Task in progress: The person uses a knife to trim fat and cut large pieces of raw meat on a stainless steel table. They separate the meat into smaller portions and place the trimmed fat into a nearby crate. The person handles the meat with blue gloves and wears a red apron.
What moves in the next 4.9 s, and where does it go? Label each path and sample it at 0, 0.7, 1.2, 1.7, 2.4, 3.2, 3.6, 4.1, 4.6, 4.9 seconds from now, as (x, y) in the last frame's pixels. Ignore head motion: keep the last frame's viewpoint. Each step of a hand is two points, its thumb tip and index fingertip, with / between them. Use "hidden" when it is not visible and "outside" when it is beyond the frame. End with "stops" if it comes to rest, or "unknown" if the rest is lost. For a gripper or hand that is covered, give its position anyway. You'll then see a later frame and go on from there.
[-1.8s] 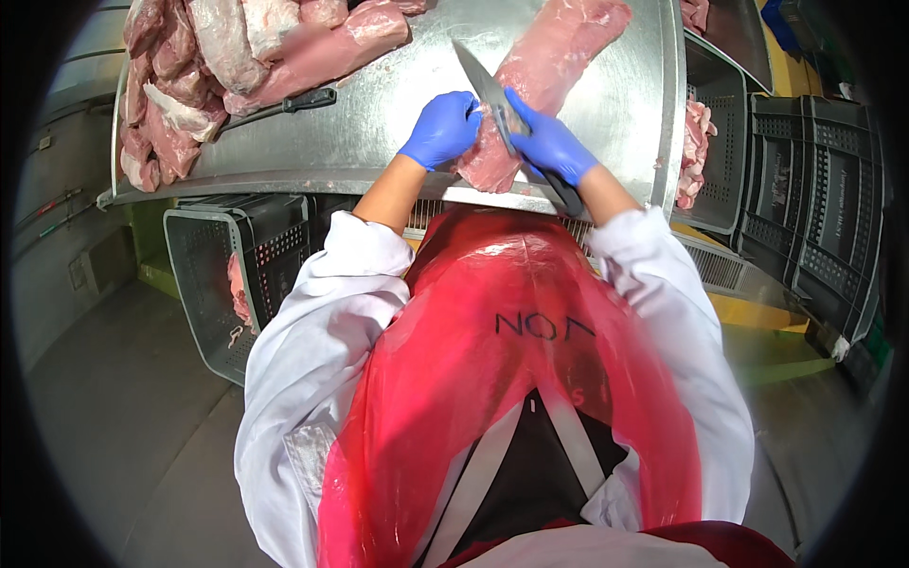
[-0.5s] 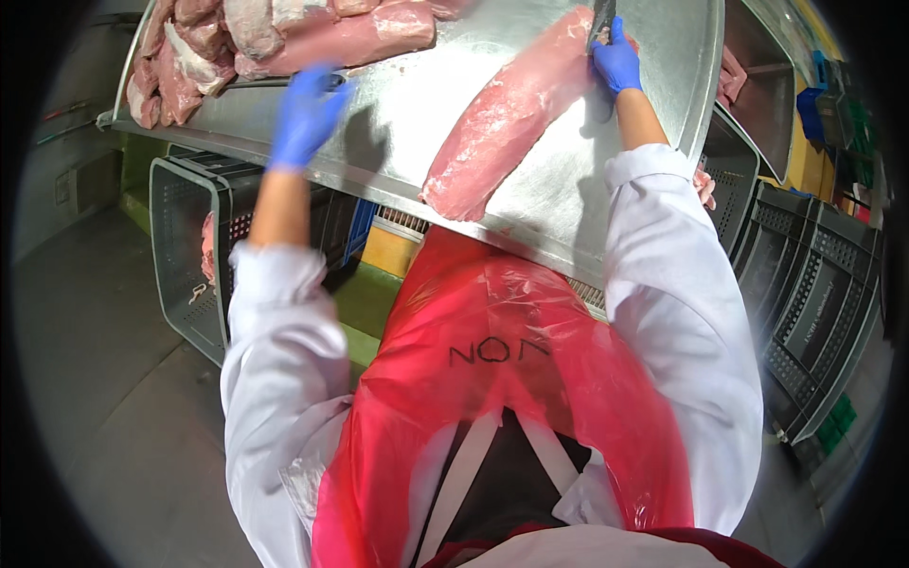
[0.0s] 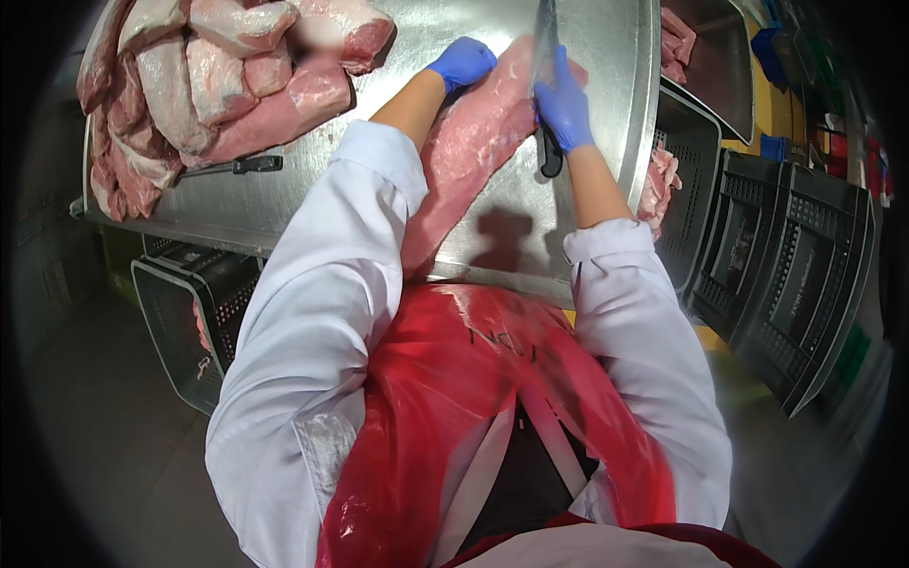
large black-handled knife: (545, 78) (538, 144) (573, 136) (514, 140) (540, 138) (473, 164) (440, 215) (565, 207) (623, 257) (629, 280)
long pork loin: (476, 139) (465, 148) (481, 148) (471, 151) (478, 154) (454, 158) (464, 150) (464, 150) (425, 109) (495, 156)
small thin meat trimming: hidden hidden hidden hidden (479, 104) (453, 104) (351, 150) (199, 314) hidden hidden
left hand: (493, 62)/(492, 68) (402, 31)/(398, 32) (510, 66)/(510, 74) (499, 42)/(500, 49) (471, 121)/(466, 123) (450, 101)/(447, 105) (330, 148)/(332, 144) (206, 314)/(193, 316) (428, 125)/(410, 109) (491, 199)/(489, 191)
right hand: (539, 83)/(563, 49) (531, 149)/(541, 115) (558, 146)/(594, 109) (510, 151)/(528, 106) (530, 158)/(561, 118) (479, 181)/(482, 132) (460, 231)/(439, 181) (569, 231)/(578, 184) (613, 276)/(634, 237) (620, 300)/(644, 265)

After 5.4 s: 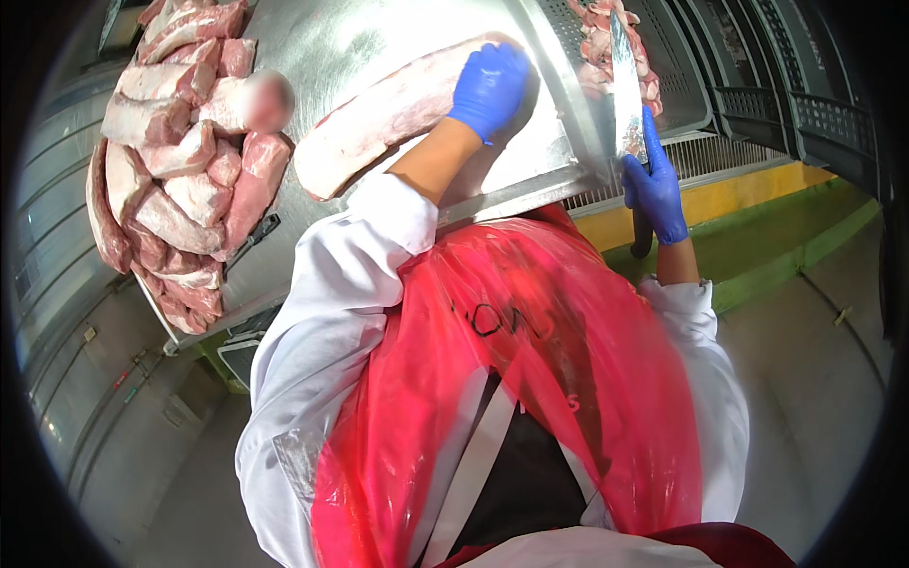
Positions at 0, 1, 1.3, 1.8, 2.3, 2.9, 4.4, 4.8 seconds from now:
large black-handled knife: (631, 135) (566, 136) (517, 74) (538, 133) (575, 145) (476, 94) (401, 149) (381, 156)
left hand: (519, 80)/(514, 64) (493, 59)/(484, 61) (481, 53)/(473, 51) (463, 43)/(459, 45) (400, 87)/(393, 73) (438, 56)/(433, 47) (466, 19)/(432, 8) (481, 8)/outside
right hand: (625, 161)/(644, 114) (568, 141)/(564, 92) (525, 91)/(512, 44) (538, 130)/(520, 87) (571, 158)/(566, 108) (487, 105)/(473, 59) (402, 158)/(394, 117) (371, 161)/(370, 133)

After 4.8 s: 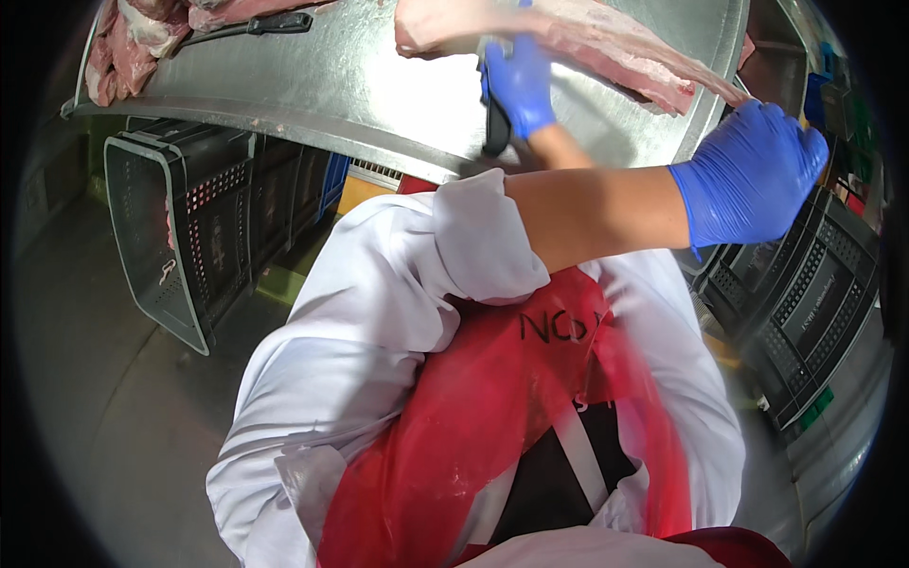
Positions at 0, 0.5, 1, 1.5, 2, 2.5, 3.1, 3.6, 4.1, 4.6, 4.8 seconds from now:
large black-handled knife: (489, 71) (440, 82) (398, 50) (525, 205) (666, 168) (543, 105) (605, 169) (590, 164) (489, 118) (555, 174) (601, 189)
long strip of pork fat: (625, 48) (589, 41) (606, 11) (538, 84) (482, 131) (436, 125) outside (416, 96) (390, 119) (706, 281) hidden
left hand: (782, 173)/(784, 138) (812, 228)/(825, 183) (848, 346)/(857, 309) (322, 44)/(306, 35) (572, 149)/(571, 132) (518, 138)/(502, 132) outside (327, 103)/(310, 86) (481, 147)/(481, 142) (649, 119)/(617, 84) unknown
right hand: (479, 66)/(498, 42) (430, 90)/(461, 53) (384, 71)/(422, 25) (545, 236)/(538, 177) (659, 209)/(681, 165) (580, 140)/(553, 99) (639, 204)/(622, 161) (605, 199)/(608, 147) (525, 148)/(499, 107) (582, 200)/(568, 156) (610, 226)/(622, 181)

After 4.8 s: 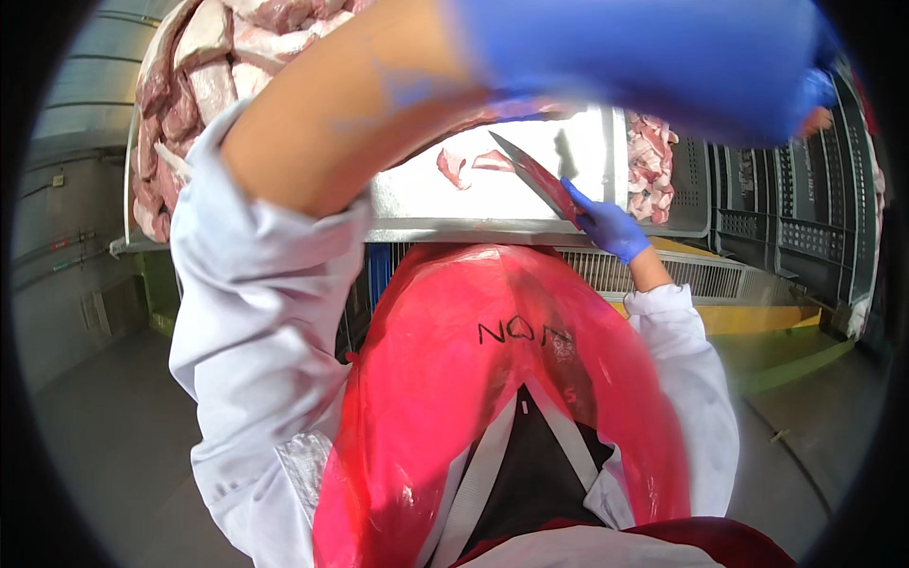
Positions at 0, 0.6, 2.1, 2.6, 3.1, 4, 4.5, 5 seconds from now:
large black-handled knife: (557, 196) (626, 174) (547, 118) (519, 174) (577, 213) (569, 241) (560, 175) (541, 182)
long pork loin: (483, 114) (483, 114) (473, 124) (481, 127) (482, 129) (457, 132) (472, 116) (465, 114)
left hand: (796, 98)/(791, 60) (434, 192)/(432, 188) (517, 177)/(520, 183) (509, 177)/(515, 182) (507, 181)/(514, 185) (233, 205)/(211, 196) (476, 136)/(477, 99) (479, 135)/(472, 101)
right hand: (581, 221)/(568, 181) (623, 202)/(638, 163) (541, 130)/(556, 92) (558, 187)/(521, 163) (605, 214)/(564, 191) (571, 257)/(588, 216) (541, 193)/(580, 172) (534, 171)/(567, 146)

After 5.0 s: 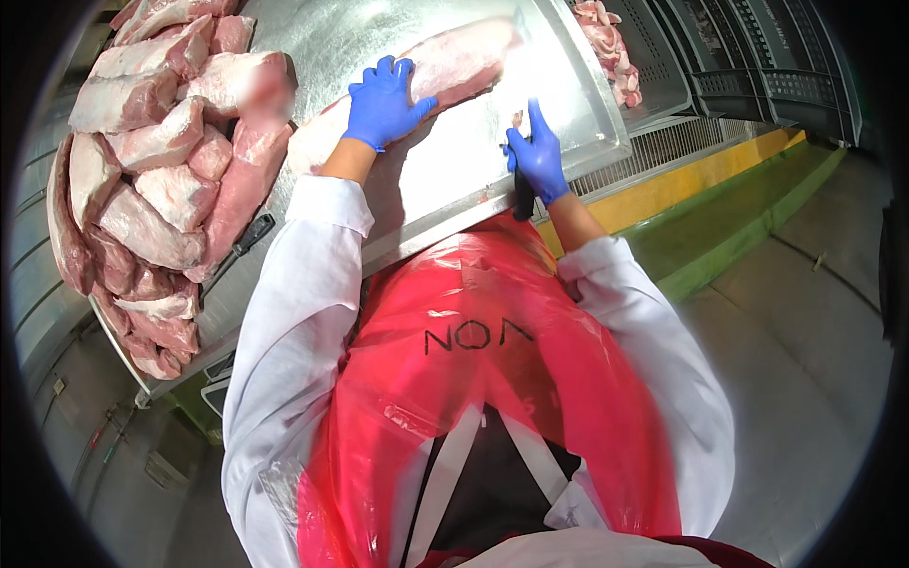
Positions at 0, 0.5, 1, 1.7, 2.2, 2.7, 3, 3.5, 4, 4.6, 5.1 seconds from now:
large black-handled knife: (521, 121) (594, 102) (498, 54) (487, 67) (476, 111) (452, 136) (416, 106) (400, 142) (390, 174) (371, 185) (349, 211)
long pork loin: (405, 85) (400, 84) (374, 91) (406, 88) (393, 100) (382, 87) (382, 102) (386, 102) (372, 122) stops
long strip of pork fat: hidden hidden hidden hidden hidden hidden (444, 43) (413, 53) (383, 70) (377, 67) (356, 31)
left hand: (433, 100)/(406, 68) (490, 46)/(463, 28) (469, 20)/(454, 30) outside/(445, 2) outside outside outside/(512, 6) outside outside outside unknown
right hand: (510, 112)/(531, 72) (588, 129)/(603, 87) (502, 63)/(501, 24) (489, 78)/(475, 39) (474, 113)/(462, 71) (420, 113)/(419, 78) (413, 116)/(407, 89) (398, 151)/(392, 112) (355, 149)/(347, 117) (380, 201)/(366, 155) (331, 201)/(329, 184)

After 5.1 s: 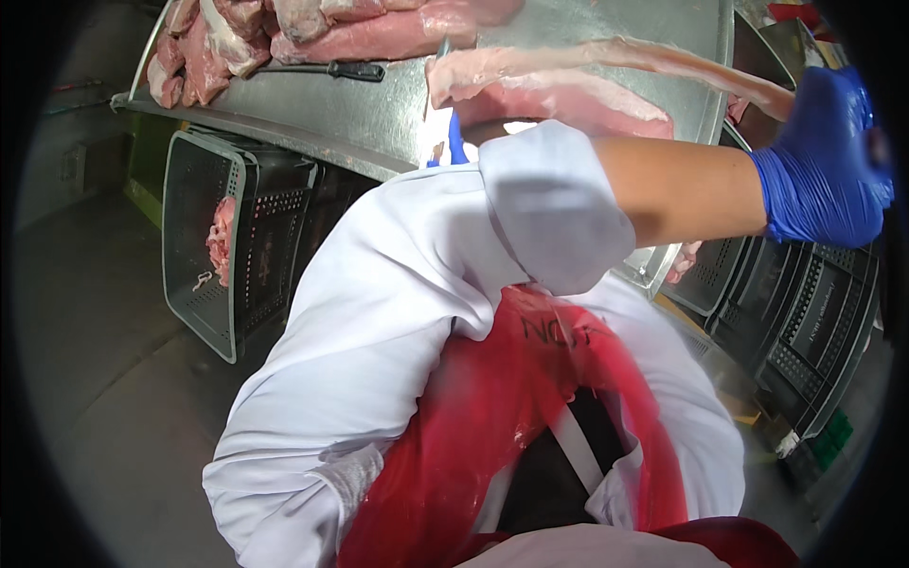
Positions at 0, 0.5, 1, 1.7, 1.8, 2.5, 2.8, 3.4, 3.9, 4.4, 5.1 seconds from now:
large black-handled knife: (438, 135) (596, 179) (644, 172) (618, 190) (619, 219) (624, 146) (621, 145) (603, 124) (578, 148) (559, 114) (530, 129)
long pork loin: (557, 102) (551, 91) (554, 109) (556, 115) (564, 113) (570, 122) (567, 116) (556, 108) (549, 110) (546, 110) (542, 107)
long strip of pork fat: (639, 54) (738, 235) hidden hidden hidden hidden hidden hidden hidden hidden hidden
thin strip of silverskin: hidden hidden hidden hidden hidden hidden (629, 68) (603, 74) (586, 67) (573, 70) (539, 72)
left hand: (863, 220)/(860, 183) (689, 187)/(707, 149) (513, 137)/(512, 79) (519, 133)/(514, 85) (543, 120)/(533, 83) (633, 81)/(613, 81) (636, 76)/(620, 72) (628, 53)/(619, 55) (616, 30)/(609, 25) (634, 19)/(630, 24) outside
right hand: (436, 115)/(445, 103) (595, 161)/(615, 140) (649, 161)/(677, 141) (616, 199)/(641, 168) (615, 236)/(637, 201) (629, 145)/(640, 113) (626, 143)/(637, 112) (601, 138)/(615, 106) (579, 144)/(591, 110) (556, 121)/(572, 93) (528, 140)/(543, 111)

